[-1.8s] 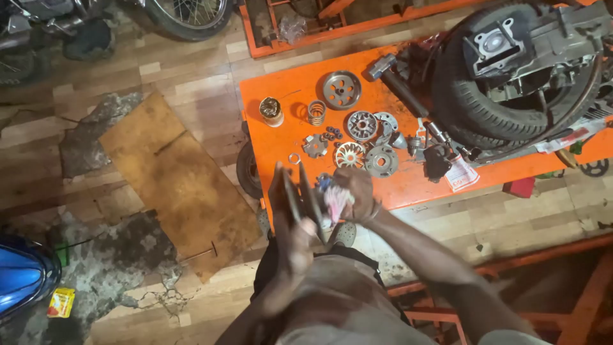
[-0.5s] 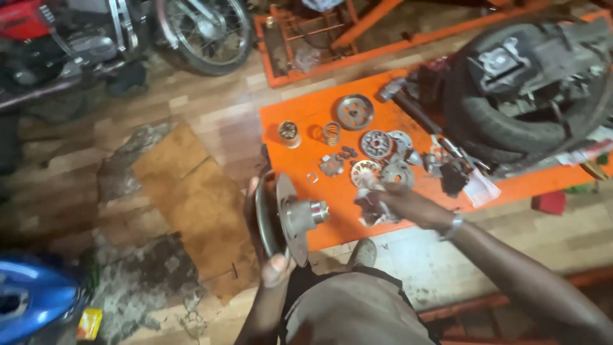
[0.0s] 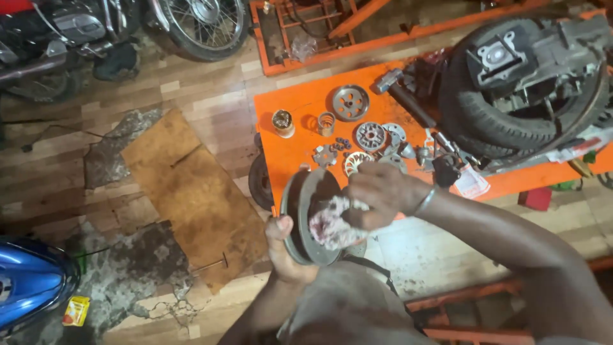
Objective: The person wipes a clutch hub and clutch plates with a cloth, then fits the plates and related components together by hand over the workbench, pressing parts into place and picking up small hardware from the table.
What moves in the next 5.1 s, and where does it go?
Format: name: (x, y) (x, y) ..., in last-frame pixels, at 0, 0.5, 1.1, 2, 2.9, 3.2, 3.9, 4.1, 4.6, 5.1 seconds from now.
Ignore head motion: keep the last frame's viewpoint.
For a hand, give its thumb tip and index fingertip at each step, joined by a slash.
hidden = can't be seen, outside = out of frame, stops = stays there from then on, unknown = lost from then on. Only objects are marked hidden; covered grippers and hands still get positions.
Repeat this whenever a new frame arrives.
steel clutch pulley with hub: (310, 216) (319, 211) (305, 208) (298, 214) (297, 215) (303, 225) (297, 236) (294, 229) (304, 220) (314, 220)
crumpled multicolored cleaning rag: (335, 224) (341, 192) (350, 196) (380, 193) (342, 206) (343, 201) (353, 181) (365, 188) (343, 228) (353, 218)
left hand: (284, 219)/(311, 180) (339, 256)/(316, 183) (289, 220)/(299, 171) (284, 254)/(265, 171) (292, 251)/(271, 174) (319, 266)/(270, 186) (298, 267)/(259, 224) (304, 281)/(248, 206) (264, 226)/(292, 199) (284, 209)/(313, 189)
right hand: (344, 211)/(348, 208) (343, 180)/(346, 175) (346, 218)/(338, 202) (377, 186)/(374, 182) (347, 235)/(346, 204) (348, 217)/(349, 204) (360, 194)/(353, 180) (366, 182)/(357, 176) (371, 234)/(357, 227) (367, 235)/(364, 219)

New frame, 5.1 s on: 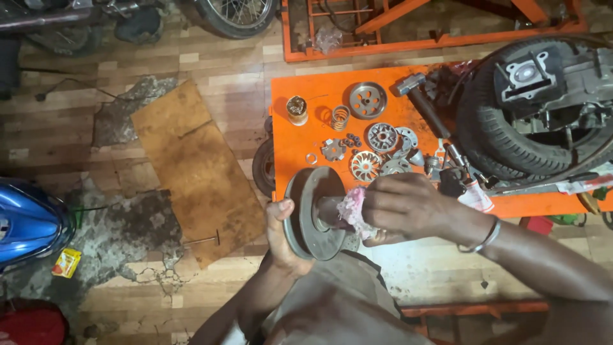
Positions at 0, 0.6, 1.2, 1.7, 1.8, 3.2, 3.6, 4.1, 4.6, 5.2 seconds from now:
steel clutch pulley with hub: (315, 213) (321, 201) (320, 207) (341, 204) (344, 204) (318, 200) (301, 198) (304, 204) (332, 217) (332, 209)
crumpled multicolored cleaning rag: (355, 212) (347, 194) (361, 218) (388, 169) (391, 169) (335, 182) (340, 182) (336, 177) (328, 165) (328, 165)
left hand: (286, 201)/(315, 182) (326, 214)/(307, 163) (265, 207)/(304, 172) (328, 209)/(316, 196) (331, 215)/(316, 202) (312, 208)/(303, 153) (291, 209)/(282, 150) (290, 179)/(305, 160) (334, 249)/(319, 165) (331, 235)/(318, 178)
right hand: (369, 230)/(367, 213) (332, 218)/(336, 192) (360, 213)/(351, 184) (360, 200)/(367, 169) (365, 205)/(369, 170) (331, 206)/(336, 185) (345, 185)/(339, 181) (320, 246)/(304, 168) (339, 270)/(342, 180) (329, 270)/(344, 169)

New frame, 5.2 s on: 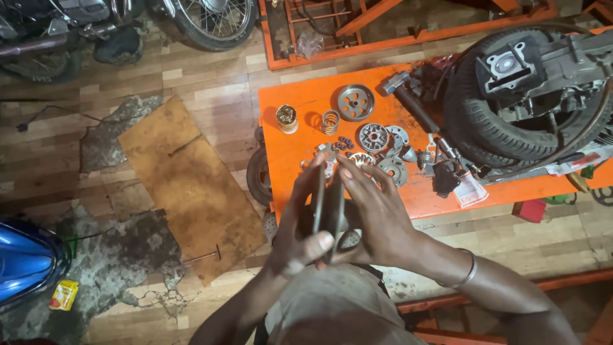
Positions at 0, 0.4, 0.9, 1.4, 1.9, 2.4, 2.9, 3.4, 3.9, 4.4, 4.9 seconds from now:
steel clutch pulley with hub: (329, 211) (333, 233) (327, 194) (342, 219) (345, 208) (343, 205) (335, 207) (275, 200) (265, 199) (312, 196) (305, 195)
crumpled multicolored cleaning rag: (329, 168) (329, 168) (329, 168) (329, 168) (329, 168) (329, 168) (329, 168) (329, 168) (306, 182) (344, 199) (413, 201)
left hand: (328, 238)/(314, 179) (336, 271)/(305, 176) (326, 227)/(307, 145) (340, 252)/(321, 154) (340, 253)/(319, 149) (344, 236)/(333, 146) (332, 251)/(311, 155) (252, 208)/(255, 162) (249, 203)/(246, 171) (325, 218)/(302, 159) (292, 214)/(293, 149)
right hand: (326, 273)/(341, 171) (335, 287)/(332, 226) (330, 241)/(343, 142) (348, 252)/(331, 221) (347, 273)/(368, 151) (345, 258)/(328, 226) (353, 291)/(355, 146) (325, 153)/(319, 136) (335, 181)/(329, 172) (333, 202)/(325, 184) (397, 172)/(383, 185)

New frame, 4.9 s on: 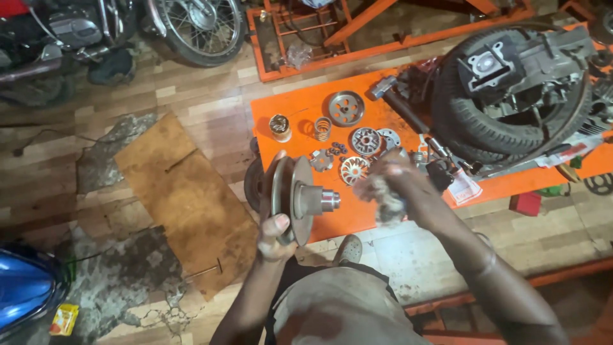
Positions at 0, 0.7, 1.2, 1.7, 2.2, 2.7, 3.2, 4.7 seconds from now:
steel clutch pulley with hub: (295, 199) (317, 245) (291, 204) (304, 225) (328, 246) (306, 229) (318, 239) (293, 225)
crumpled multicolored cleaning rag: (385, 196) (356, 247) (345, 211) (338, 232) (367, 249) (332, 236) (335, 196) (338, 209)
left hand: (282, 219)/(280, 156) (325, 290)/(335, 242) (272, 223)/(284, 181) (300, 253)/(288, 181) (332, 291)/(344, 241) (285, 240)/(288, 190) (333, 288)/(304, 210) (278, 266)/(274, 179)
right hand: (383, 172)/(372, 185) (322, 206)/(309, 213) (364, 203)/(360, 178) (346, 237)/(346, 221) (351, 205)/(333, 217) (346, 238)/(334, 241) (334, 207)/(323, 194) (339, 208)/(335, 194)

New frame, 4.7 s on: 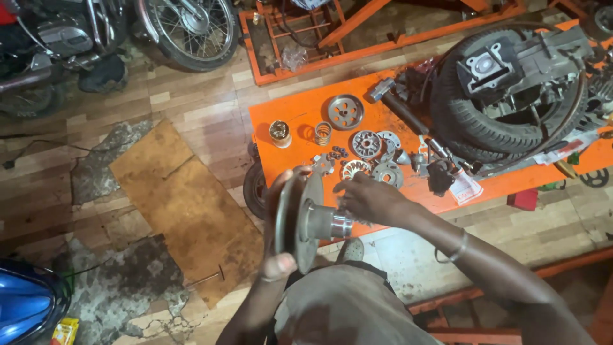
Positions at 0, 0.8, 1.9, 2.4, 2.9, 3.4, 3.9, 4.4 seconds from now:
steel clutch pulley with hub: (305, 219) (321, 224) (308, 215) (297, 220) (284, 205) (278, 189) (268, 179) (277, 164)
crumpled multicolored cleaning rag: (349, 204) (357, 225) (339, 219) (320, 227) (311, 230) (318, 197) (329, 209) (329, 209)
large metal coil spring: (323, 133) (323, 133) (323, 133) (323, 133) (323, 133) (323, 133) (311, 132) (320, 134)
left hand: (289, 260)/(285, 172) (307, 250)/(310, 195) (282, 212)/(313, 190) (316, 261)/(296, 200) (257, 204)/(272, 197) (274, 202)/(274, 199) (269, 197)/(266, 210) (267, 193)/(264, 197)
right hand: (345, 204)/(342, 190) (346, 242)/(344, 223) (347, 211)/(331, 207) (298, 229)/(284, 215) (307, 216)/(302, 209) (314, 202)/(315, 196) (317, 151)/(334, 126) (347, 146)/(344, 136)

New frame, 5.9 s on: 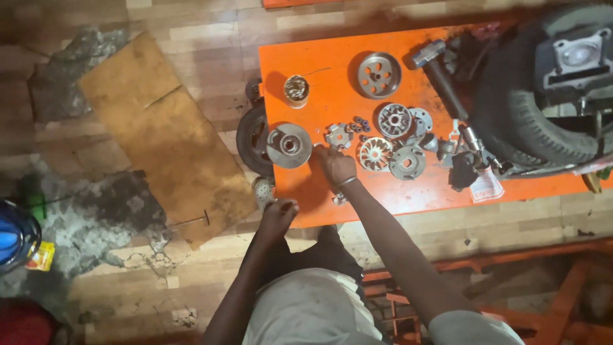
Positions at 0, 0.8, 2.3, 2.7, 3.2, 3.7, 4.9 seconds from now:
crumpled multicolored cleaning rag: (339, 197) (257, 250) (312, 183) (316, 183) (337, 173) (365, 160) (406, 149)
round silver variator pulley: (394, 120) (394, 120) (383, 105) (380, 109) (355, 182) (385, 181) (401, 189)
left hand: (297, 207)/(293, 202) (329, 214)/(323, 207) (307, 188)/(304, 178) (311, 185)/(313, 180) (316, 163)/(340, 165) (314, 168)/(347, 163) (355, 168)/(391, 152)
right hand: (326, 159)/(321, 150) (274, 254)/(268, 247) (368, 115)/(391, 95) (362, 127)/(387, 97) (347, 195)/(356, 163) (457, 127)/(460, 133) (468, 211)/(459, 203)

